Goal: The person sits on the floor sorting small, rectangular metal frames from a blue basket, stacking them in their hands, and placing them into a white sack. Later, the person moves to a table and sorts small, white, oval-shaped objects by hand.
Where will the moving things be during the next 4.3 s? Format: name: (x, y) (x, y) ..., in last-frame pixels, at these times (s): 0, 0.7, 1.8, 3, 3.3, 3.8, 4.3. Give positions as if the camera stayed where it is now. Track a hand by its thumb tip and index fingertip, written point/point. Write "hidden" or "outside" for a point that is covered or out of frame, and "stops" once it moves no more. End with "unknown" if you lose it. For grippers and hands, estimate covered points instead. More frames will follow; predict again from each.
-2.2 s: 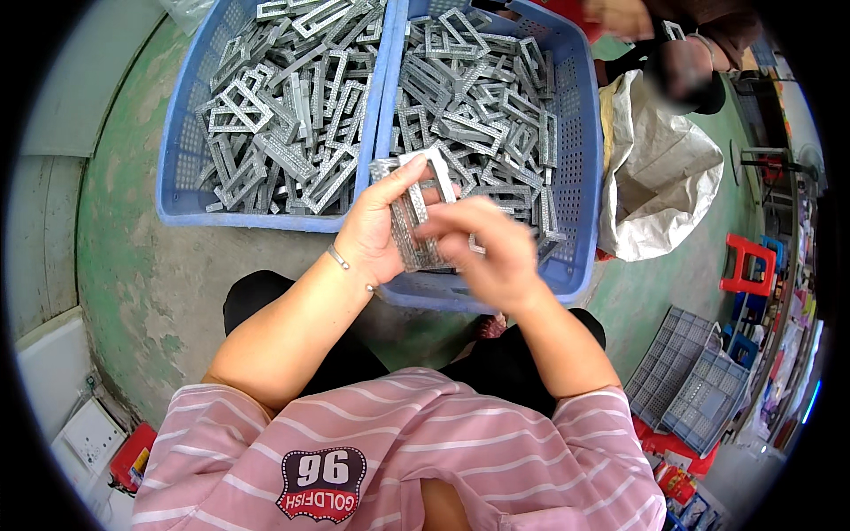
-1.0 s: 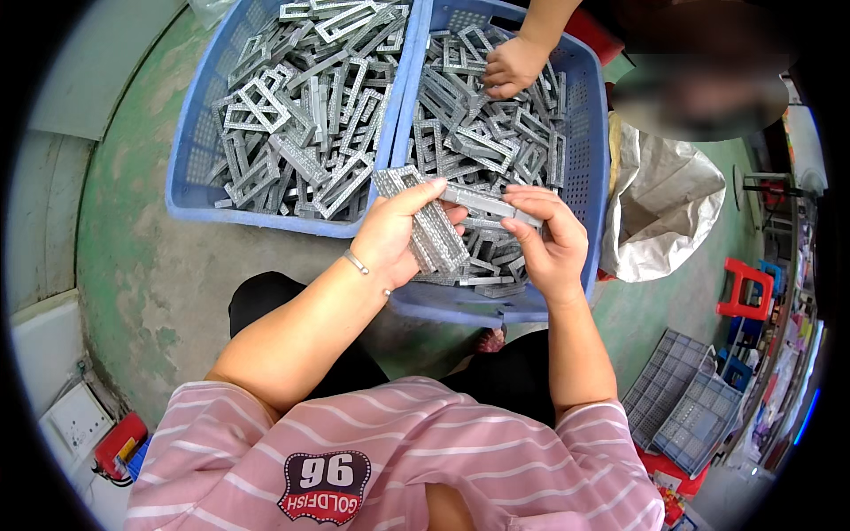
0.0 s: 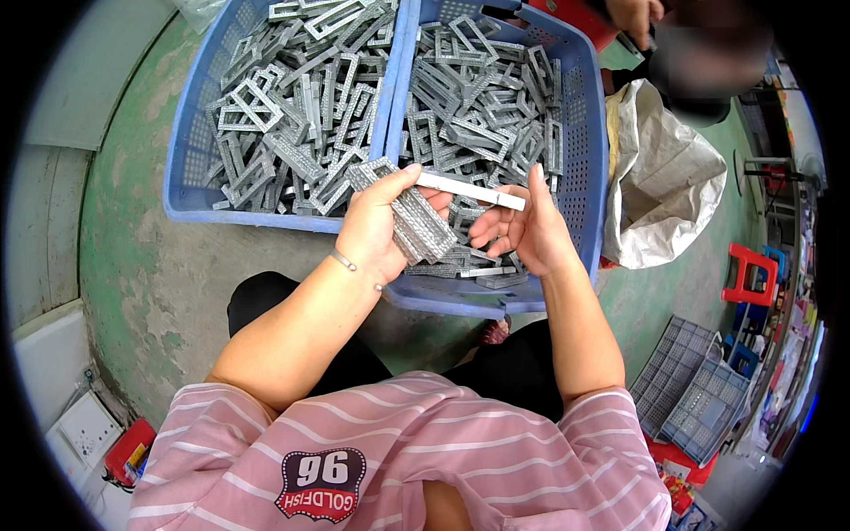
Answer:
stack of silver metal frames: (404, 212) (426, 206) (397, 187) (407, 199) (404, 204) (401, 212) (411, 205)
rectangular silver metal frame: (470, 191) (434, 183) (406, 179) hidden hidden hidden hidden
rectangular silver metal frame: hidden hidden (525, 147) (473, 190) (458, 187) (450, 194) (465, 187)
small clear plastic bag with metal parts: hidden hidden hidden hidden (565, 275) (567, 279) (603, 294)
left hand: (411, 164)/(423, 177) (391, 149)/(452, 161) (394, 149)/(412, 153) (403, 179)/(422, 167) (404, 181)/(417, 166) (403, 191)/(414, 174) (412, 185)/(425, 169)
right hand: (532, 167)/(485, 201) (479, 239)/(467, 209) (559, 157)/(557, 152) (618, 297)/(608, 279) (577, 307)/(580, 295) (582, 281)/(583, 284) (627, 298)/(627, 297)

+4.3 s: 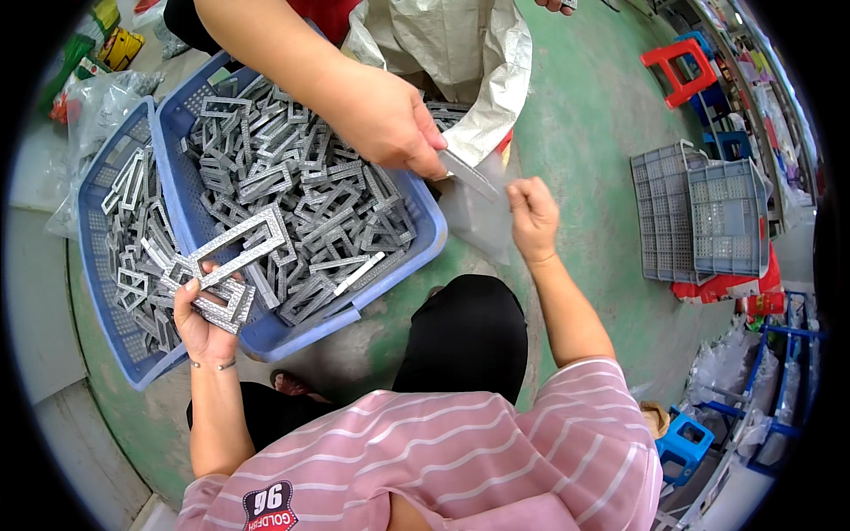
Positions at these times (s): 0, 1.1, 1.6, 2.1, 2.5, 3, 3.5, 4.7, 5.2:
stack of silver metal frames: (209, 292) (215, 289) (215, 291) (214, 294) (213, 293) (194, 299) (204, 298) (236, 296) (257, 279)
rectangular silver metal frame: (238, 246) (245, 243) (243, 248) (246, 251) (245, 250) (239, 256) (264, 237) (250, 284) hidden
small clear plastic bag with metal parts: (477, 210) (452, 217) (463, 228) hidden hidden hidden hidden hidden hidden
left hand: (194, 282)/(202, 261) (200, 278)/(207, 261) (201, 280)/(208, 263) (202, 282)/(208, 264) (200, 284)/(213, 265) (199, 292)/(198, 261) (203, 284)/(208, 265) (236, 322)/(236, 244) (263, 329)/(236, 242)
right hand: (507, 192)/(507, 192) (450, 210)/(447, 209) (465, 182)/(472, 187) (485, 188)/(486, 183) (538, 154)/(547, 149) (270, 258)/(268, 230) (284, 215)/(281, 220) (262, 326)/(250, 268) (287, 316)/(274, 260)

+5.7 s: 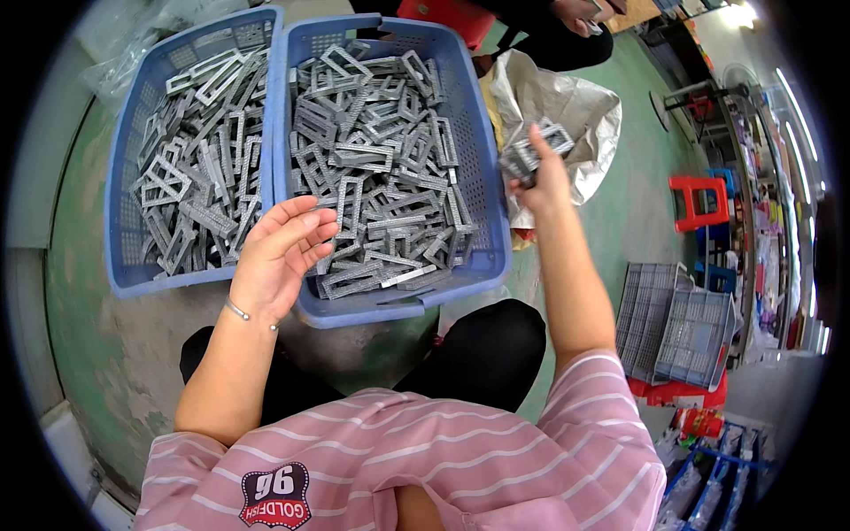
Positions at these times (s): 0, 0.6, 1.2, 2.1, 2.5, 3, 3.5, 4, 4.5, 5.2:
rectangular silver metal frame: hidden hidden (405, 202) (368, 190) (309, 207) (285, 193) (285, 203) (291, 206) (241, 189) (309, 233)
rectangular silver metal frame: hidden hidden hidden hidden hidden hidden (361, 189) (355, 186) (241, 188) (309, 233)
left hand: (308, 216)/(314, 200) (272, 190)/(278, 181) (275, 187)/(280, 181) (297, 184)/(327, 189) (257, 177)/(314, 170) (249, 185)/(289, 164) (295, 192)/(303, 181) (289, 185)/(310, 178) (232, 165)/(251, 153) (315, 206)/(327, 211)
right hand: (529, 129)/(521, 144) (421, 191)/(417, 183) (402, 214)/(414, 212) (388, 155)/(373, 191) (344, 155)/(338, 173) (354, 213)/(369, 205) (356, 213)/(365, 178) (362, 176)/(347, 171) (372, 281)/(367, 268) (378, 225)/(378, 210)

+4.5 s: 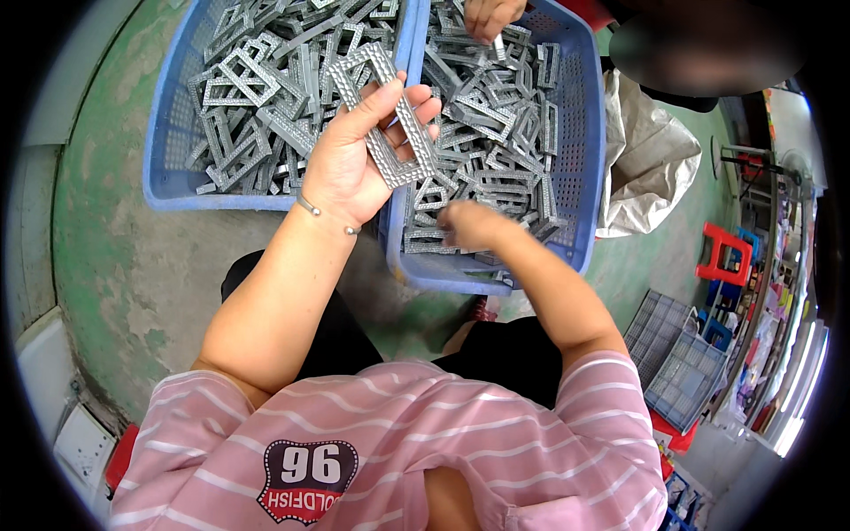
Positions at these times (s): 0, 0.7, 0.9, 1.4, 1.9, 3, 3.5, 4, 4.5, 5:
rectangular silver metal frame: (382, 115) (439, 188) (434, 181) (426, 158) (370, 135) (374, 128) (435, 172) (438, 171) (511, 209) hidden
rectangular silver metal frame: (382, 114) (439, 188) (434, 181) hidden hidden hidden hidden hidden hidden hidden
rectangular silver metal frame: hidden (508, 187) (496, 191) (427, 157) (370, 135) hidden hidden hidden hidden hidden
rectangular silver metal frame: hidden hidden hidden hidden (441, 176) (397, 123) (448, 171) hidden hidden hidden
rectangular silver metal frame: hidden hidden hidden hidden hidden (469, 188) (510, 178) (461, 160) (513, 209) hidden
left hand: (385, 85)/(403, 79) (460, 163)/(462, 169) (452, 159)/(461, 165) (442, 139)/(448, 135) (386, 112)/(384, 116) (391, 101)/(406, 99) (458, 151)/(463, 148) (423, 133)/(453, 142) (493, 197)/(465, 147) (475, 169)/(470, 149)
right hand: (451, 243)/(447, 227) (516, 204)/(523, 190) (500, 214)/(513, 191) (468, 191)/(450, 197) (442, 183)/(452, 186) (484, 201)/(483, 207) (511, 204)/(519, 185) (473, 205)/(476, 195) (513, 213)/(491, 189) (652, 179)/(652, 185)

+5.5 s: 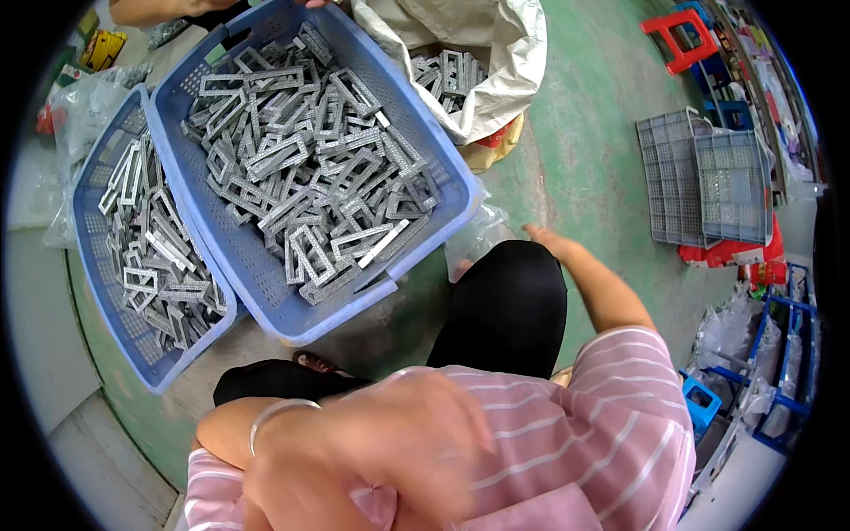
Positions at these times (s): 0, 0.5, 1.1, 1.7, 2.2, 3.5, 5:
small clear plastic bag with metal parts: (477, 239) (482, 203) (527, 207) (514, 193) (645, 212) (812, 256) (779, 231)
pink plastic basket: hidden hidden hidden hidden hidden (815, 238) (735, 177)
left hand: outside (505, 265)/(481, 217) (476, 194)/(478, 199) (485, 189)/(470, 175) (624, 209)/(605, 205) (807, 230)/(800, 231) (799, 217)/(797, 223)
right hand: (518, 259)/(519, 225) (501, 177)/(496, 183) (543, 178)/(554, 192) (531, 167)/(534, 176) (681, 302)/(676, 301) (772, 416)/(769, 417) (722, 196)/(719, 195)

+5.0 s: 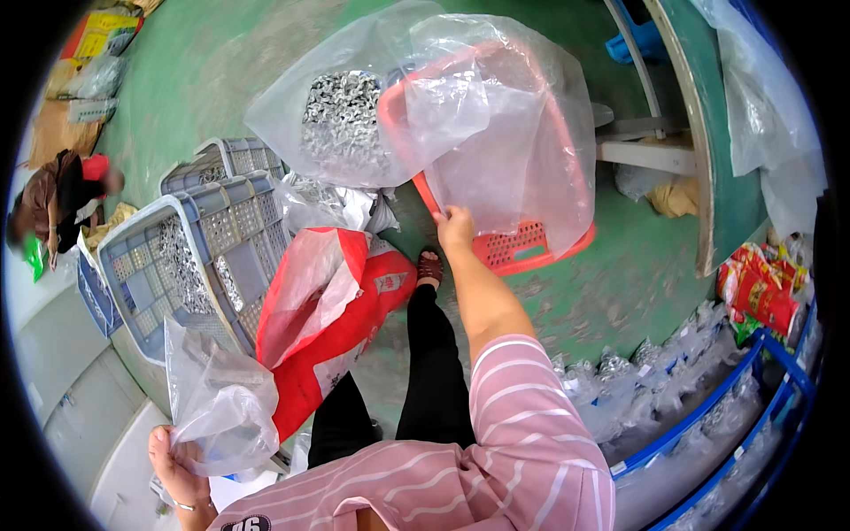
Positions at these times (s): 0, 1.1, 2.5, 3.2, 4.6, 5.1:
small clear plastic bag with metal parts: (220, 402) (219, 519) (114, 411) (98, 411) (89, 361) (89, 324)
large clear plastic bag: (498, 139) (234, 392) (116, 358) (106, 360) (136, 329) (128, 289)
pink plastic basket: (489, 159) outside hidden hidden hidden hidden
left hand: (156, 429)/(171, 436) (191, 504)/(193, 496) (114, 417)/(112, 413) (95, 400)/(93, 397) (90, 364)/(95, 366) (98, 330)/(103, 334)
right hand: (439, 213)/(448, 208) (120, 500)/(142, 500) (111, 403)/(94, 375) (85, 406)/(88, 404) (81, 354)/(83, 342) (77, 316)/(79, 315)

